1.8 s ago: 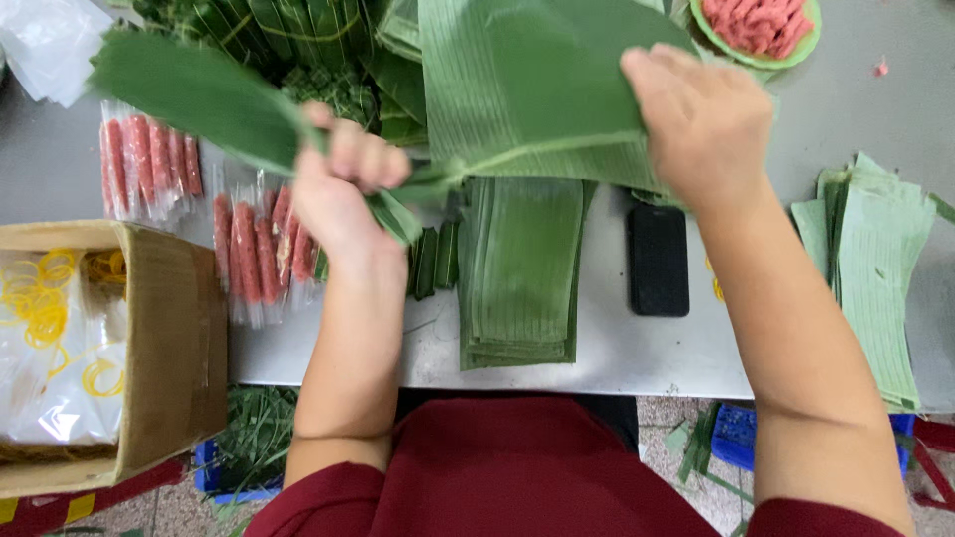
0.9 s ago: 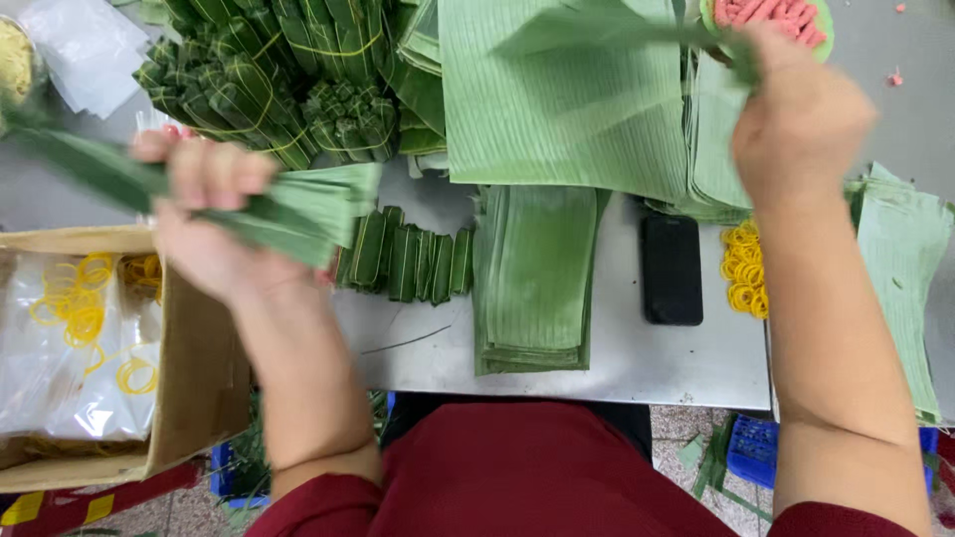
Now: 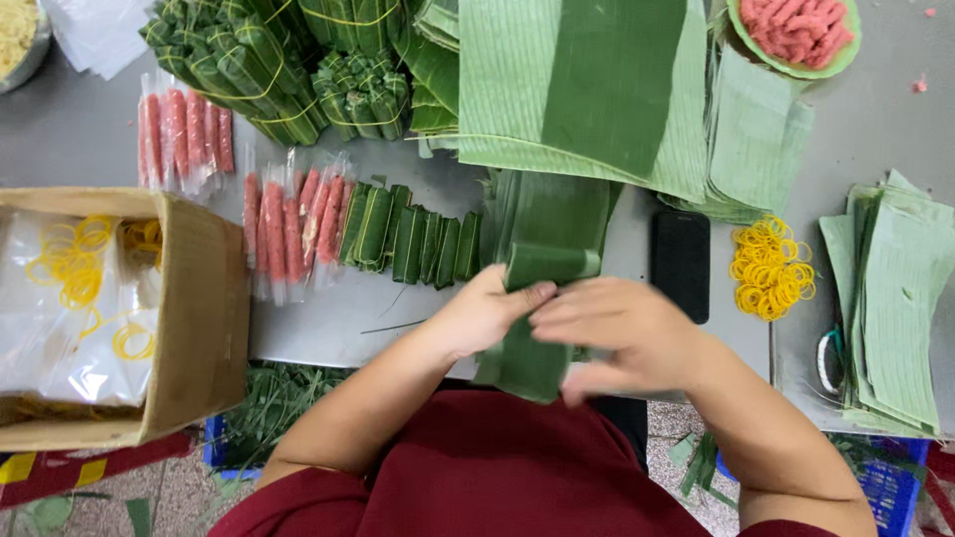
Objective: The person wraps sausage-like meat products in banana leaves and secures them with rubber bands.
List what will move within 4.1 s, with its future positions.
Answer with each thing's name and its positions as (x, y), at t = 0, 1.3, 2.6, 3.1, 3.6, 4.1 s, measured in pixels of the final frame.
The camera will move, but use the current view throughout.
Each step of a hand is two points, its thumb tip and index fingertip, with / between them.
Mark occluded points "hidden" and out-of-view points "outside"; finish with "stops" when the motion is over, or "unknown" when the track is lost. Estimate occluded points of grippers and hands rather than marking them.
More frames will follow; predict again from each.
torn banana leaf strip: (540, 316) (560, 245) (556, 244) (563, 233) (561, 220) (551, 277)
plastic-wrapped sausage: hidden (274, 204) (550, 276) hidden hidden hidden
banana leaf wrapper for one roll: (555, 216) (555, 216) (555, 216) (555, 216) (555, 216) (561, 310)
left hand: (552, 285)/(571, 279) (296, 226)/(270, 218) (532, 287)/(535, 265) (547, 265)/(549, 250) (545, 259)/(541, 246) (513, 349)/(536, 315)
right hand: (561, 403)/(538, 337) (550, 276)/(536, 254) (564, 284)/(573, 277) (560, 287)/(563, 262) (567, 262)/(561, 242) (564, 304)/(562, 282)

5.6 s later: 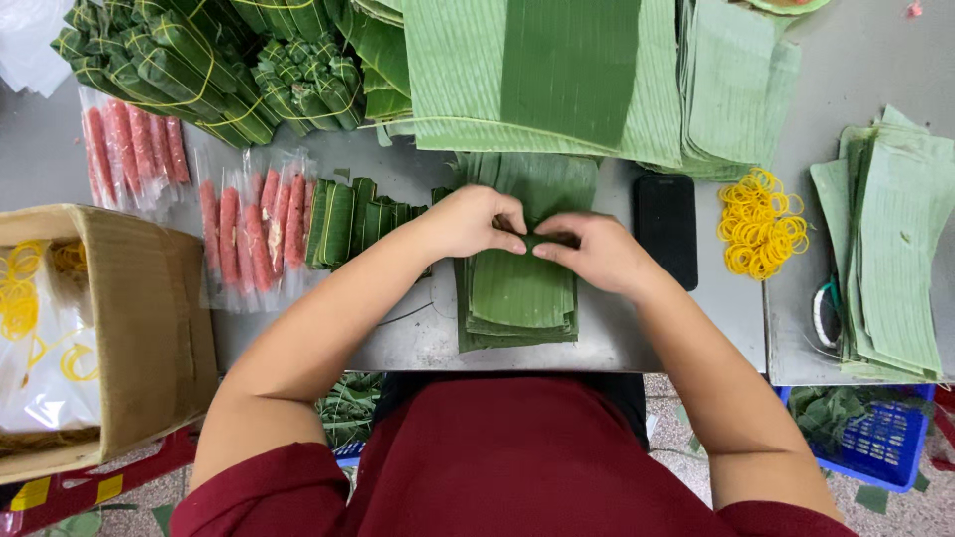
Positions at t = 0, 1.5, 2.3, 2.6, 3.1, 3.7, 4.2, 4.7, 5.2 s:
banana leaf wrapper for one roll: (531, 239) (548, 170) (563, 270) (544, 260) (551, 319) (614, 316) (672, 327) (621, 314) (564, 279)
yellow rubber band: hidden hidden hidden hidden hidden hidden hidden (781, 213) (595, 282)
left hand: (520, 253)/(518, 233) (529, 186)/(543, 143) (543, 315)/(547, 205) (553, 310)/(543, 231) (540, 291)/(585, 336) (575, 351)/(625, 279) (639, 373)/(665, 281) (594, 381)/(597, 261) (555, 352)/(577, 229)
right hand: (539, 255)/(541, 234) (558, 186)/(563, 149) (560, 331)/(568, 233) (543, 317)/(549, 240) (563, 298)/(557, 290) (618, 293)/(601, 279) (677, 294)/(648, 286) (784, 214)/(792, 210) (584, 283)/(587, 277)

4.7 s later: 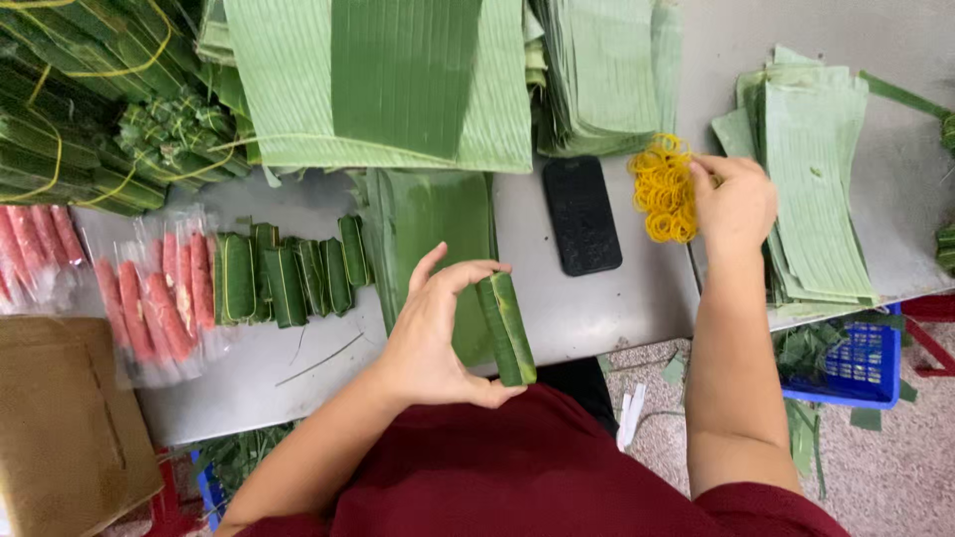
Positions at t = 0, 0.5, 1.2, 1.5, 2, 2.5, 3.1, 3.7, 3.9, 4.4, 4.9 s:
banana leaf wrapper for one roll: (506, 328) (453, 301) (333, 300) (370, 346) (372, 319) (270, 301) (290, 289) hidden hidden hidden hidden
yellow rubber band: (691, 167) (498, 290) (353, 322) (370, 346) (383, 311) hidden hidden hidden hidden hidden hidden
bunch of leaf-wrapped rolls: (291, 276) (291, 276) (291, 276) (291, 276) (291, 276) (291, 276) (319, 277) (285, 276) (309, 300) (435, 290) (439, 295)
left hand: (519, 389)/(488, 272) (445, 384)/(458, 245) (331, 335)/(350, 252) (408, 345)/(280, 328) (421, 359)/(321, 277) (308, 351)/(252, 256) (298, 250)/(223, 222) (310, 310)/(202, 229) (350, 333)/(225, 244) (470, 340)/(380, 227) (476, 367)/(379, 245)
right hand: (693, 167)/(700, 161) (488, 294)/(489, 287) (396, 376)/(397, 351) (424, 303)/(392, 266) (401, 364)/(384, 308) (383, 251)/(370, 219) (297, 271)/(341, 222) (327, 347)/(280, 174) (336, 369)/(306, 180) (450, 349)/(466, 197) (479, 362)/(508, 186)

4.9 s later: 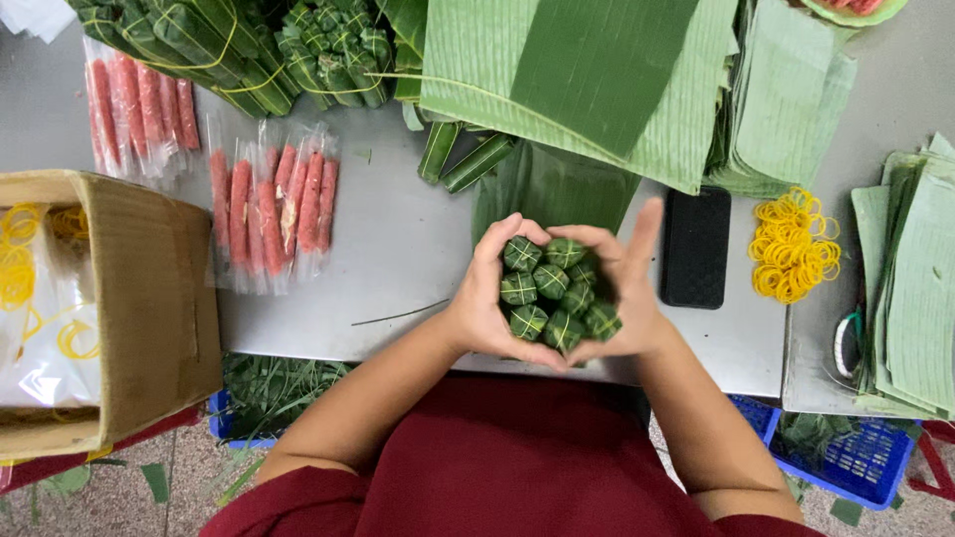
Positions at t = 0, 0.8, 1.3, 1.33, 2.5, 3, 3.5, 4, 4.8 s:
bunch of leaf-wrapped rolls: (555, 291) (553, 270) (497, 211) (495, 210) (347, 408) (325, 393) (320, 389) (320, 384) (324, 356)
yellow rubber band: hidden hidden hidden hidden hidden hidden (808, 270) (515, 265) (268, 352)
left hand: (558, 370)/(516, 226) (567, 347)/(522, 206) (511, 193)/(470, 137) (513, 196)/(470, 135) (378, 393)/(301, 366) (379, 395)/(272, 393) (378, 393)/(269, 385) (378, 386)/(261, 375) (329, 383)/(270, 356)
right hand: (568, 367)/(660, 206) (541, 349)/(576, 213) (481, 221)/(532, 151) (484, 227)/(536, 151) (419, 411)/(308, 329) (440, 370)/(425, 335) (818, 287)/(820, 281) (538, 288)/(552, 271) (281, 455)/(284, 441)

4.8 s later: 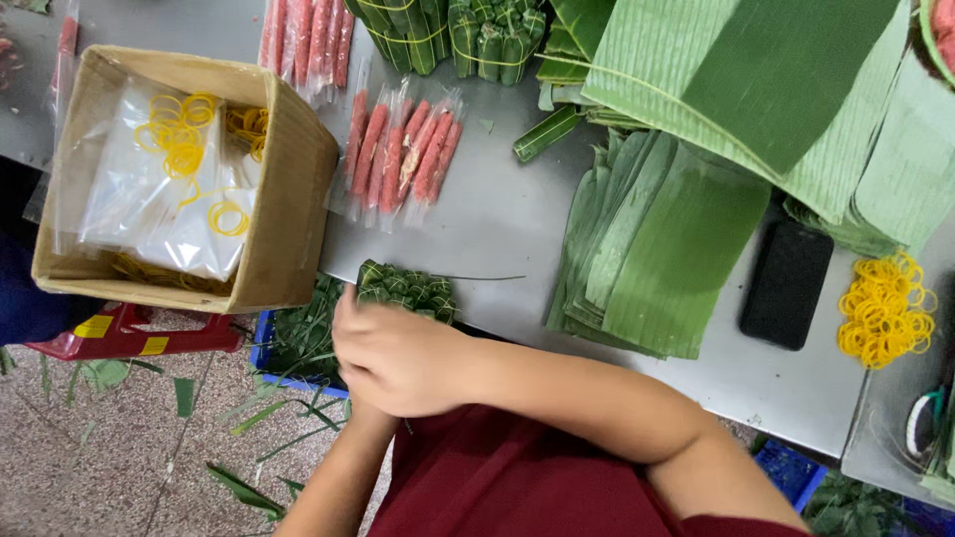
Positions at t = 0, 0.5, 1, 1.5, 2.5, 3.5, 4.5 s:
bunch of leaf-wrapped rolls: (406, 298) (397, 319) (383, 323) (457, 262) outside outside outside
yellow rubber band: (366, 279) (370, 302) (411, 356) hidden hidden hidden hidden
cardboard box: (179, 182) (179, 182) (179, 182) (179, 182) (179, 182) (127, 161) (58, 137)
bunch of plastic-wrapped sausages: (306, 37) (306, 37) (306, 37) (306, 37) (306, 37) (306, 37) (330, 141)
left hand: (401, 327)/(352, 288) (450, 334)/(360, 306) (437, 334)/(340, 325) (491, 294)/(411, 243) outside (273, 193)/(224, 148) (207, 144)/(158, 110)
right hand: (359, 377)/(362, 365) (392, 300)/(386, 296) (453, 304)/(432, 301) (510, 256)/(492, 222) (671, 255)/(658, 221) (386, 102)/(342, 58) (368, 200)/(309, 150)

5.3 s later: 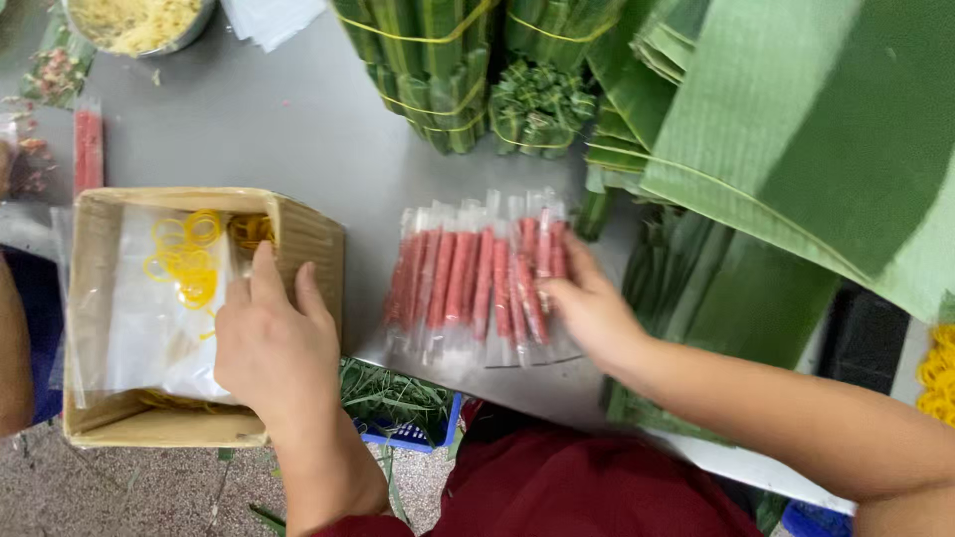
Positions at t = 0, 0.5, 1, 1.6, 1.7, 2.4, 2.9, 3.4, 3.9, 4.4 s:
wide banana leaf piece: (888, 134) (888, 134) (888, 134) (803, 186) (713, 172) (620, 274) (551, 232) (338, 319) (655, 432) (614, 319)
cardboard box: (201, 316) (214, 354) (271, 364) stops
bunch of plastic-wrapped sausages: (530, 276) (457, 288) (482, 274) (518, 324) stops
stack of narrow banana leaves: (716, 321) (716, 321) (716, 321) (716, 321) (716, 321) (716, 321) (716, 321) (716, 321) (716, 321) (676, 320)
left hand: (306, 268)/(264, 250) (336, 287)/(275, 258) (496, 295)/(502, 267) (706, 248)/(729, 217) (694, 229)/(706, 202) (643, 276)/(651, 248) (549, 260)/(575, 221) (361, 327)/(325, 273) (620, 363)/(649, 369) (593, 286)/(599, 276)
right hand: (543, 281)/(562, 223) (492, 281)/(496, 224) (563, 289)/(563, 242) (840, 324)/(887, 298) (777, 333)/(783, 310) (668, 389)/(652, 393) (685, 373)/(681, 401) (605, 466)/(592, 462) (661, 484)/(644, 435) (707, 316)/(737, 278)

